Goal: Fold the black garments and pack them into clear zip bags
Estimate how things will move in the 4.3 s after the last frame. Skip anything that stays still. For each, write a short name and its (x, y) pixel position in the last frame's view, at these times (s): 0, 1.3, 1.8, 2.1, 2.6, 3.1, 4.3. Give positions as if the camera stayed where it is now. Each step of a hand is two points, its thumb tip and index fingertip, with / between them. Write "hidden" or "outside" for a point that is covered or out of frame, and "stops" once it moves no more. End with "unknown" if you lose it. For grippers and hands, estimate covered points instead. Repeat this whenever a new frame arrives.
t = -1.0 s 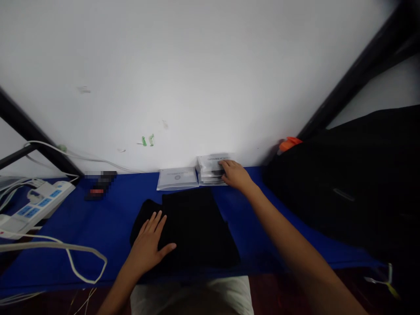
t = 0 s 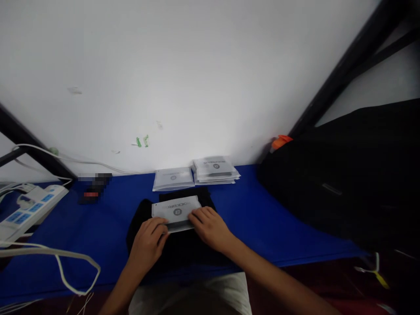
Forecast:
clear zip bag with logo: (177, 214) (187, 213) (186, 208) (186, 206) (175, 178) stops
black garment: (177, 219) (187, 219) (186, 218) (184, 219) (186, 231) (193, 226) (182, 214)
left hand: (166, 229)/(168, 233) (174, 234)/(174, 232) (176, 213)/(179, 214) (175, 219)/(183, 208) (161, 187)/(171, 178) (174, 189)/(175, 178) (135, 212)/(135, 206)
right hand: (193, 222)/(187, 218) (221, 219)/(209, 218) (190, 226)/(177, 211) (186, 225)/(179, 220) (208, 244)/(195, 233) (224, 240)/(203, 235) (221, 214)/(210, 217)

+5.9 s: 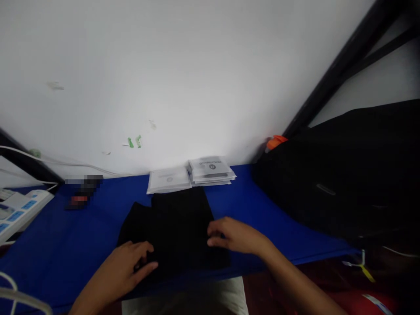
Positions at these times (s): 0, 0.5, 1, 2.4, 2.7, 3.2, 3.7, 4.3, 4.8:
black garment: (186, 232) (185, 260) (185, 260) (185, 260) (185, 260) (185, 260) hidden hidden hidden
clear zip bag with logo: (211, 166) (210, 167) (181, 208) (185, 219) (186, 215) (183, 206) (178, 176) (168, 180) (168, 180)
black garment: hidden hidden (181, 212) (185, 226) (187, 225) (182, 221) (184, 235) (186, 226) (181, 216)
left hand: (155, 263)/(155, 255) (162, 253)/(155, 224) (164, 237)/(153, 215) (160, 244)/(161, 241) (180, 232)/(186, 224) (178, 216)/(185, 210) (163, 186)/(174, 176) (191, 239)/(191, 204) (162, 227)/(160, 208)
right hand: (210, 239)/(209, 234) (215, 176)/(208, 168) (184, 215)/(176, 206) (219, 227)/(214, 231) (203, 250)/(194, 253) (187, 221)/(179, 212) (207, 260)/(190, 242) (209, 232)/(188, 222) (220, 225)/(202, 224)

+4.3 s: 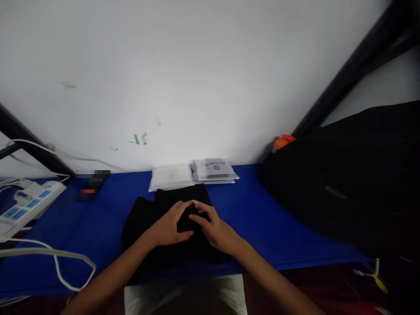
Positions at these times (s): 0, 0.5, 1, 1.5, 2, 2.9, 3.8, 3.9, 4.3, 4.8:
black garment: (187, 221) (183, 211) (181, 210) (182, 203) (180, 210) (179, 226) (191, 227) stops
clear zip bag with logo: (216, 168) (216, 168) (216, 168) (216, 168) (216, 168) (216, 168) (216, 168) (213, 168) (207, 169) (188, 215)
left hand: (192, 235)/(193, 201) (164, 221)/(163, 203) (137, 221)/(138, 203) (153, 200)/(157, 196) (136, 211)/(139, 207) (149, 235)/(145, 240) (162, 247)/(154, 219) (162, 247)/(154, 220) (163, 237)/(153, 214) (185, 238)/(184, 223)
right hand: (210, 229)/(189, 217) (221, 223)/(203, 221) (216, 213)/(206, 211) (212, 197)/(205, 192) (204, 215)/(203, 207) (215, 243)/(214, 238) (221, 194)/(216, 185) (222, 183)/(216, 171) (215, 177)/(209, 166) (216, 228)/(207, 216)

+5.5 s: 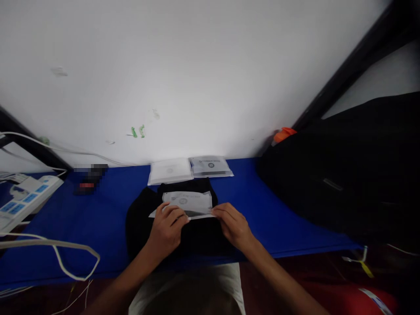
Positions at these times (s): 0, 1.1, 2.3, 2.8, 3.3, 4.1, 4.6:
clear zip bag with logo: (186, 205) (189, 203) (190, 206) (174, 166) (170, 169) stops
black garment: (188, 211) (189, 209) (185, 234) (184, 239) (187, 225) (181, 215) (186, 209)
left hand: (183, 218)/(191, 220) (160, 216)/(162, 218) (169, 204)/(186, 194) (172, 177)/(168, 163) (184, 231)/(193, 204) (130, 205)/(131, 196) (163, 208)/(165, 206)
right hand: (220, 216)/(208, 214) (225, 210)/(215, 210) (192, 258)/(183, 256) (199, 245)/(184, 245) (209, 231)/(190, 227) (222, 205)/(215, 209) (212, 209)/(204, 192)

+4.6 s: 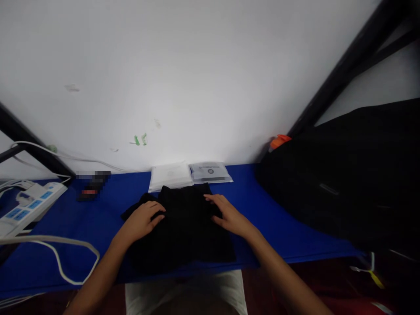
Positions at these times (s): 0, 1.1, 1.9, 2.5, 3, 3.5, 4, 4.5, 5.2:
black garment: (186, 214) (180, 224) (182, 227) stops
clear zip bag with logo: (211, 172) (211, 172) (211, 172) (211, 172) (211, 172) (211, 172) (211, 172) (211, 168) (183, 208)
black garment: hidden hidden hidden hidden hidden hidden hidden (212, 171) (184, 213)
left hand: (163, 214)/(166, 212) (152, 231)/(154, 232) (172, 251)/(156, 218) (172, 222)/(157, 203) (184, 216)/(170, 197) (184, 205)/(171, 191) (190, 202)/(180, 186) (189, 201)/(179, 185) (169, 190)/(169, 186)
right hand: (212, 215)/(203, 198) (210, 226)/(209, 224) (195, 238)/(197, 216) (196, 226)/(200, 201) (188, 208)/(192, 191) (187, 207)/(191, 191) (204, 191)/(202, 180) (224, 178)/(221, 171) (204, 219)/(194, 207)

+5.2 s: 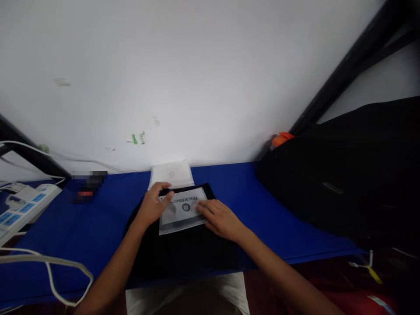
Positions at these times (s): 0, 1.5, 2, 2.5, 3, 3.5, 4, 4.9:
clear zip bag with logo: (184, 210) (185, 208) (187, 206) (187, 204) (179, 173) (186, 171) (178, 155) (177, 173)
black garment: (185, 214) (187, 217) (188, 215) (186, 216) (186, 243) (187, 236) (186, 233) (182, 224)
left hand: (170, 191)/(169, 186) (162, 231)/(165, 228) (177, 216)/(180, 216) (177, 209)/(180, 212) (166, 175)/(169, 177) (171, 169)/(171, 169) (165, 155)/(163, 155) (167, 216)/(165, 214)
right hand: (206, 220)/(195, 208) (221, 213)/(222, 221) (192, 237)/(180, 233) (185, 230)/(180, 225) (198, 270)/(182, 253) (204, 252)/(190, 238) (209, 247)/(187, 230) (217, 233)/(199, 231)

